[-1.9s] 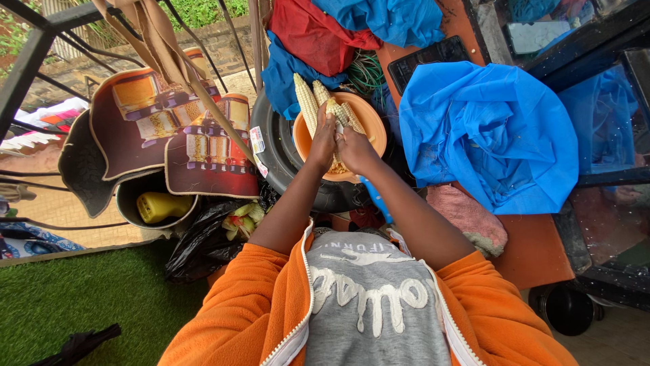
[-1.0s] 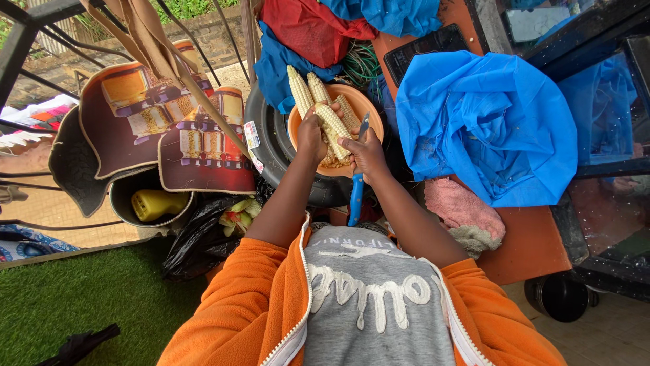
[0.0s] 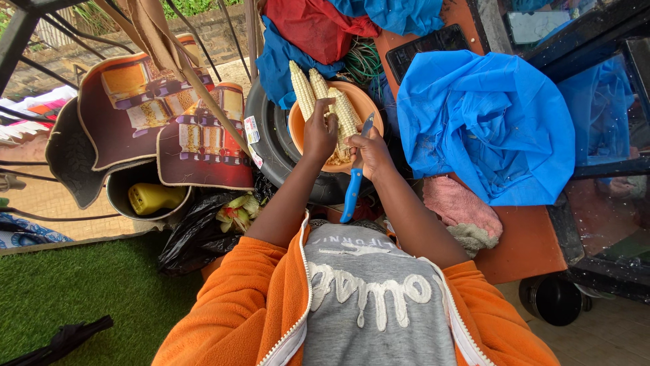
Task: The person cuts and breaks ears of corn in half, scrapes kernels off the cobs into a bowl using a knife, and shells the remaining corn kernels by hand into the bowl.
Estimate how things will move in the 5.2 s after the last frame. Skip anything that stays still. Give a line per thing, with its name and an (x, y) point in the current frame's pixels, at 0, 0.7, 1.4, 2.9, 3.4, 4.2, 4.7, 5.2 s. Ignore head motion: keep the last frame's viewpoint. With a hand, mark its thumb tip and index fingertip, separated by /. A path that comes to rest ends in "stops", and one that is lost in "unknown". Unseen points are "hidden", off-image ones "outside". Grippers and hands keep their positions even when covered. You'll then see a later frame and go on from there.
partly shelled half corn cob: (343, 118) (330, 121) (326, 106) (329, 104) (332, 110) (326, 108) (327, 123) (328, 123)
blue-handled knife: (357, 168) (365, 168) (349, 169) (347, 162) (361, 154) (355, 172) (364, 150) (369, 151)
left hand: (336, 118)/(333, 101) (317, 109)/(330, 107) (335, 102)/(334, 105) (319, 100)/(331, 99) (328, 106)/(330, 103) (315, 108)/(325, 106) (316, 109)/(324, 94) (320, 112)/(322, 93)
right hand: (348, 140)/(356, 127) (352, 133)/(348, 133) (341, 154)/(344, 155) (333, 145)/(339, 146) (347, 138)/(351, 134) (333, 140)/(334, 149) (347, 135)/(344, 123) (349, 135)/(351, 129)

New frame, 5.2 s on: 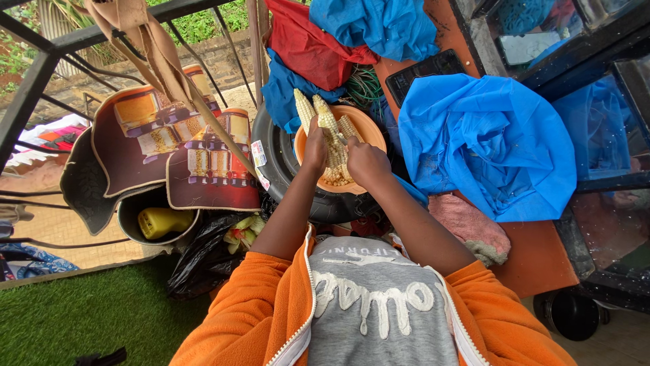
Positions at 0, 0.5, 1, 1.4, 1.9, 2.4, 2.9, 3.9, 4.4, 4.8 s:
partly shelled half corn cob: (331, 140) (333, 131) (335, 136) (340, 127) (340, 142) (332, 152) (333, 155) (336, 145) (351, 140) (338, 143)
blue-handled knife: (372, 166) (350, 174) (362, 153) (364, 174) (370, 170) (370, 139) (370, 162) (360, 178) (369, 173) (363, 170)
left hand: (323, 131)/(324, 113) (322, 117)/(328, 109) (323, 116)/(323, 112) (334, 118)/(332, 111) (326, 117)/(330, 113) (322, 134)/(317, 126) (319, 135)/(321, 123) (334, 136)/(317, 124) (349, 153)/(344, 144) (327, 142)/(335, 145)
right hand: (352, 151)/(354, 146) (334, 156)/(337, 157) (346, 141)/(352, 140) (345, 141)/(348, 136) (353, 152)/(356, 144) (363, 134)/(363, 116) (353, 151)/(355, 147) (347, 150)/(348, 150) (354, 151)/(363, 147) (348, 153)/(356, 148)

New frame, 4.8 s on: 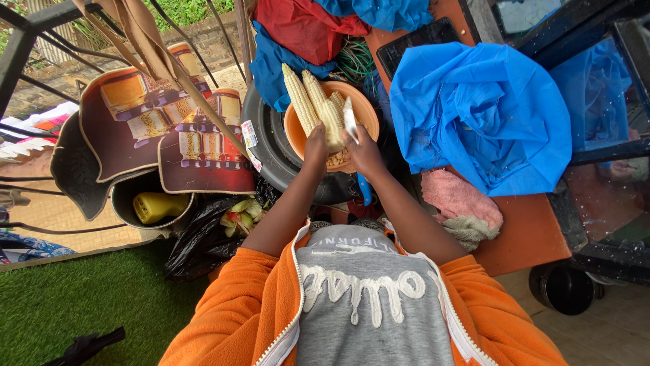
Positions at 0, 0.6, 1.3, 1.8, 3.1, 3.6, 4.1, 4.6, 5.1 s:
partly shelled half corn cob: (332, 126) (312, 114) (310, 112) (310, 113) (324, 110) (321, 111) (319, 123) (324, 117) (318, 125)
blue-handled knife: (357, 153) (366, 168) (350, 187) (351, 161) (360, 149) (346, 178) (355, 146) (350, 168) (352, 154)
left hand: (320, 125)/(329, 128) (300, 113)/(305, 107) (307, 116)/(305, 106) (304, 114)/(300, 104) (322, 115)/(314, 100) (314, 113)/(317, 101) (309, 111)/(312, 103) (315, 107)/(311, 100) (306, 104)/(308, 104)
right hand: (341, 135)/(350, 130) (343, 158)/(349, 154) (327, 156)/(327, 163) (337, 153)/(344, 152) (347, 146)/(349, 142) (323, 143)/(325, 152) (341, 137)/(346, 131) (335, 137)/(338, 131) (335, 140)/(340, 142)

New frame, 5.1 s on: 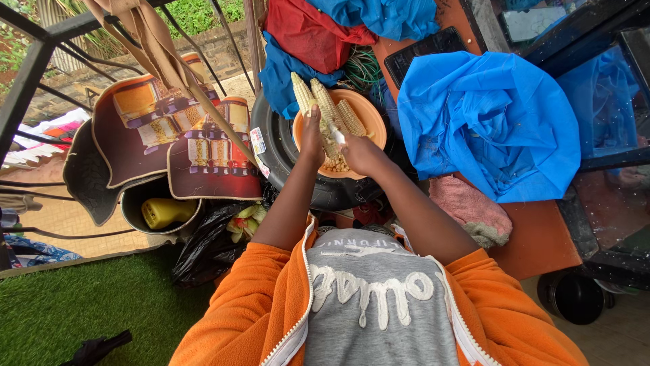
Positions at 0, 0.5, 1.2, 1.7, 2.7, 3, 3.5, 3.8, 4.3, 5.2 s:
partly shelled half corn cob: (324, 129) (330, 135) (343, 132) (359, 124) (461, 136) (462, 142) (449, 130) (421, 126) (348, 117) (295, 145)
blue-handled knife: (357, 158) (356, 171) (366, 168) (383, 167) (482, 189) (477, 195) (468, 179) (447, 154) (390, 148) (339, 181)
left hand: (313, 108)/(314, 109) (314, 121)/(324, 118) (331, 116)/(337, 110) (345, 115)/(352, 117) (463, 139)/(468, 130) (475, 153)/(475, 134) (460, 148)/(452, 126) (422, 128)/(424, 115) (350, 127)/(352, 104) (294, 155)/(297, 138)
right hand: (341, 143)/(346, 145) (336, 139)/(347, 146) (347, 143)/(364, 148) (369, 137)/(374, 140) (476, 167)/(477, 165) (474, 174)/(474, 170) (456, 163)/(458, 154) (425, 144)/(432, 136) (378, 121)/(377, 120) (329, 170)/(333, 169)

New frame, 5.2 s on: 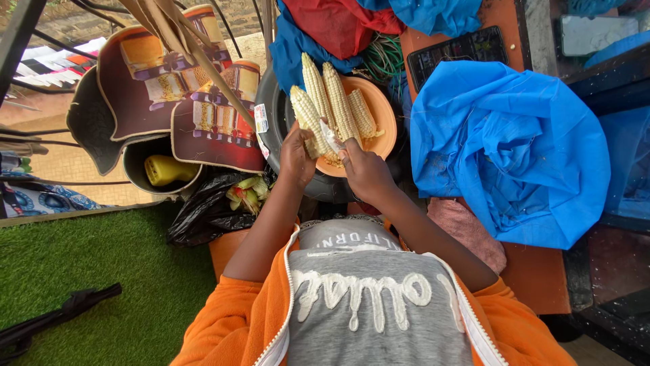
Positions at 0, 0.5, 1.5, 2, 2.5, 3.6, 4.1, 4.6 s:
partly shelled half corn cob: (309, 120) (310, 110) (329, 119) (339, 117) (332, 120) (337, 120) (333, 127) (338, 118)
blue-handled knife: (350, 165) (348, 165) (365, 169) (356, 186) (373, 160) (357, 171) (364, 155) (354, 172)
left hand: (307, 130)/(312, 113) (300, 103)/(315, 105) (320, 104)/(319, 100) (324, 106)/(340, 112) (316, 102)/(318, 106) (332, 114)/(342, 118) (316, 99)/(323, 100) (329, 107)/(333, 103)
right hand: (342, 152)/(346, 152) (339, 161)/(348, 160) (352, 159)/(359, 157) (337, 156)/(343, 158) (357, 149)/(362, 143) (345, 144)/(342, 145) (356, 147)/(362, 139) (342, 146)/(345, 142)

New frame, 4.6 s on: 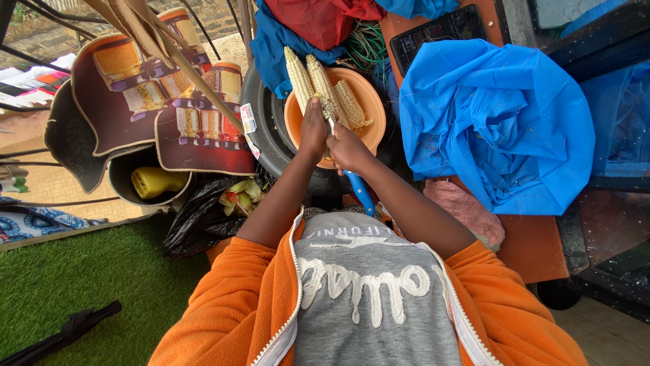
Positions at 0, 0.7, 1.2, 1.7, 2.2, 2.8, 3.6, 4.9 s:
partly shelled half corn cob: (325, 112) (322, 124) (321, 120) (325, 122) (324, 113) (330, 121) (342, 107) (311, 99)
blue-handled knife: (345, 164) (353, 150) (348, 164) (351, 141) (346, 167) (361, 158) (363, 155) (345, 178)
left hand: (315, 101)/(319, 98) (308, 100)/(319, 97) (312, 98)/(320, 94) (313, 103)/(323, 101) (314, 100)/(326, 97) (320, 113)/(322, 97) (331, 114)/(330, 113) (288, 93)/(319, 86)
right hand: (331, 138)/(334, 134) (341, 143)/(347, 138) (331, 145)/(336, 141) (338, 137)/(344, 123) (329, 140)/(330, 142) (338, 136)/(348, 123) (350, 124)/(361, 122) (323, 152)/(325, 157)

